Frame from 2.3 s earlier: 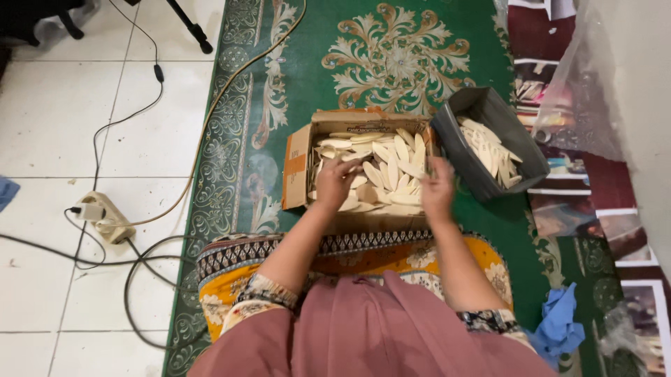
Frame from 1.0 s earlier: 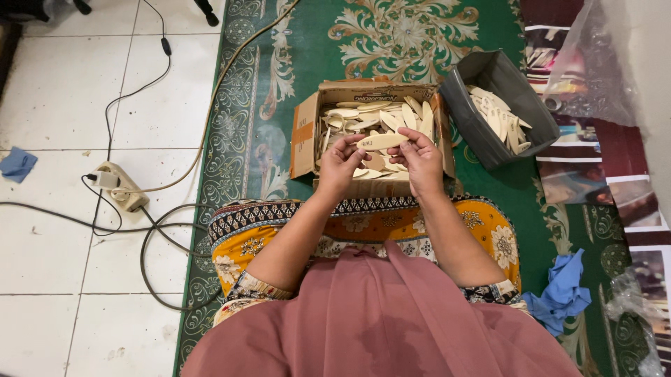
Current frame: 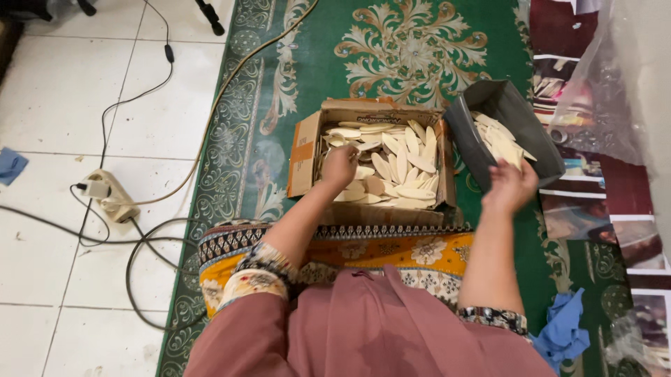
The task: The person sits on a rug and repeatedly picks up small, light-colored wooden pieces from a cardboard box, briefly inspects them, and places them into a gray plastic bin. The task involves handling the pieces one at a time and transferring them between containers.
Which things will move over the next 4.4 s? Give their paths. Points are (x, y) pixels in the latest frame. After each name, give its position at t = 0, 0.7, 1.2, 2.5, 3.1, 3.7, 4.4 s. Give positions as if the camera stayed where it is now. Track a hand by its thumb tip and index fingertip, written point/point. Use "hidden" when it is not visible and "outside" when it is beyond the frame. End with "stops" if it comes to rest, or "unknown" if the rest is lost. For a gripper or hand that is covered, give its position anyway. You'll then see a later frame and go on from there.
flat oval wooden piece: hidden hidden (357, 148) (382, 155) (434, 134) (522, 157) (511, 151)
left hand: (358, 157)/(361, 152) (374, 155)/(379, 143) (371, 149)/(362, 137) (354, 155)/(359, 150) (347, 161)/(350, 157) (337, 129)/(341, 128) (345, 131)/(345, 126)
right hand: (504, 164)/(523, 159) (509, 164)/(531, 161) (432, 163)/(446, 147) (409, 156)/(409, 148) (450, 145)/(459, 138) (520, 172)/(532, 168) (518, 164)/(533, 164)

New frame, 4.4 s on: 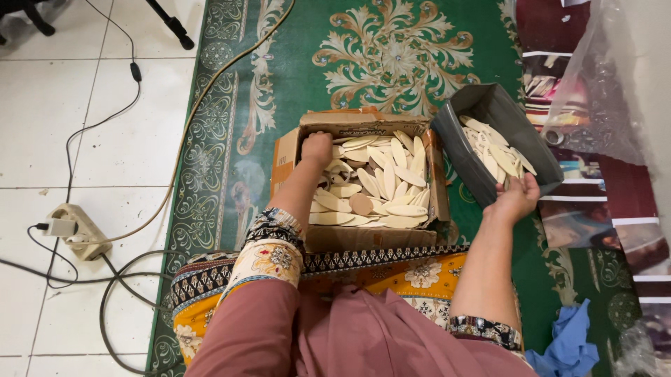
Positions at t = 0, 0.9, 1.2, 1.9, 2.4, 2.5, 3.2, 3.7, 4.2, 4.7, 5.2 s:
flat oval wooden piece: hidden (351, 162) (359, 178) (366, 171) (363, 171) (364, 168) (477, 156) hidden hidden hidden hidden
flat oval wooden piece: hidden hidden hidden hidden hidden hidden hidden hidden hidden (325, 149) (368, 177)
left hand: (327, 146)/(327, 141) (336, 170)/(339, 168) (341, 180)/(346, 174) (329, 180)/(315, 183) (338, 172)/(341, 169) (338, 172)/(341, 168) (316, 200)/(313, 192) (306, 199)/(313, 190) (321, 145)/(315, 134) (336, 163)/(338, 157) (343, 184)/(350, 173)
right hand: (514, 177)/(530, 176) (384, 179)/(388, 162) (374, 183)/(371, 171) (385, 179)/(382, 166) (386, 174)/(385, 161) (386, 172)/(385, 159) (485, 169)/(498, 163) (486, 176)/(521, 165) (389, 215)/(387, 205) (392, 184)/(389, 180) (388, 178)/(392, 167)

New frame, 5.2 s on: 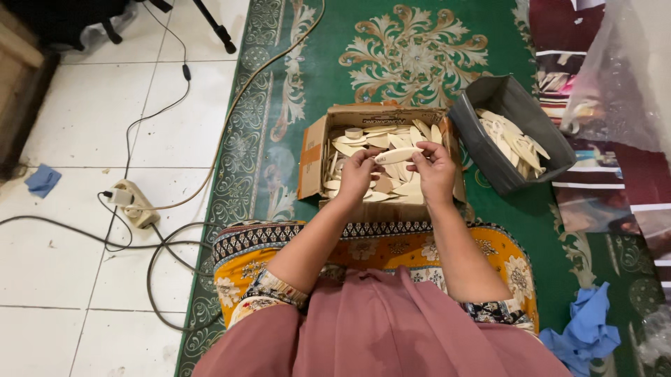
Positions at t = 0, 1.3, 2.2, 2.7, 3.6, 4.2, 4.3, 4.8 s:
flat oval wooden piece: (396, 155) (391, 149) (520, 149) (520, 146) (512, 146) stops
left hand: (373, 161)/(379, 152) (364, 151)/(367, 143) (412, 171)/(407, 170) (403, 168)/(402, 158) (337, 169)/(340, 167) (384, 176)/(383, 171) (382, 175)/(380, 171) (338, 170)/(335, 168)
right hand: (416, 153)/(419, 143) (413, 150)/(414, 140) (527, 162)/(537, 160) (516, 155)/(542, 148) (431, 165)/(429, 165) (395, 173)/(404, 154) (386, 176)/(393, 160) (407, 177)/(422, 164)

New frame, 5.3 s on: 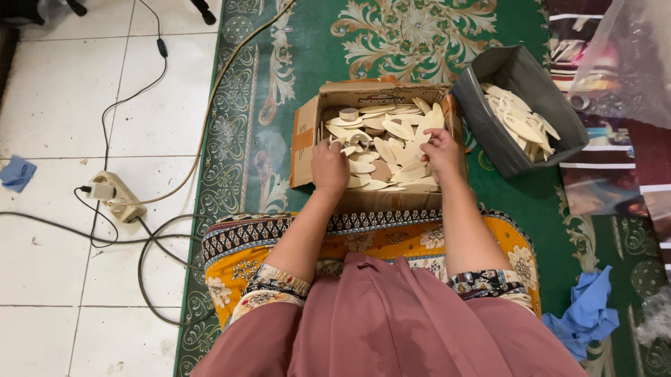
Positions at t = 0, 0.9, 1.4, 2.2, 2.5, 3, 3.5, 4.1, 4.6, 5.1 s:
flat oval wooden piece: hidden (385, 151) (384, 140) (389, 136) (505, 113) (513, 118) stops
left hand: (343, 156)/(339, 147) (363, 156)/(362, 149) (365, 145)/(365, 137) (364, 146)/(365, 139) (382, 163)/(384, 156) (414, 178)/(414, 175) (397, 169)/(394, 156) (345, 171)/(352, 162) (348, 169)/(353, 157) (357, 173)/(360, 167)
right hand: (423, 148)/(425, 133) (401, 148)/(406, 156) (407, 135)/(405, 138) (417, 131)/(414, 129) (521, 126)/(517, 121) (528, 135)/(546, 128) (517, 134)/(544, 122) (396, 165)/(393, 160) (380, 176)/(379, 170) (392, 165)/(391, 161)

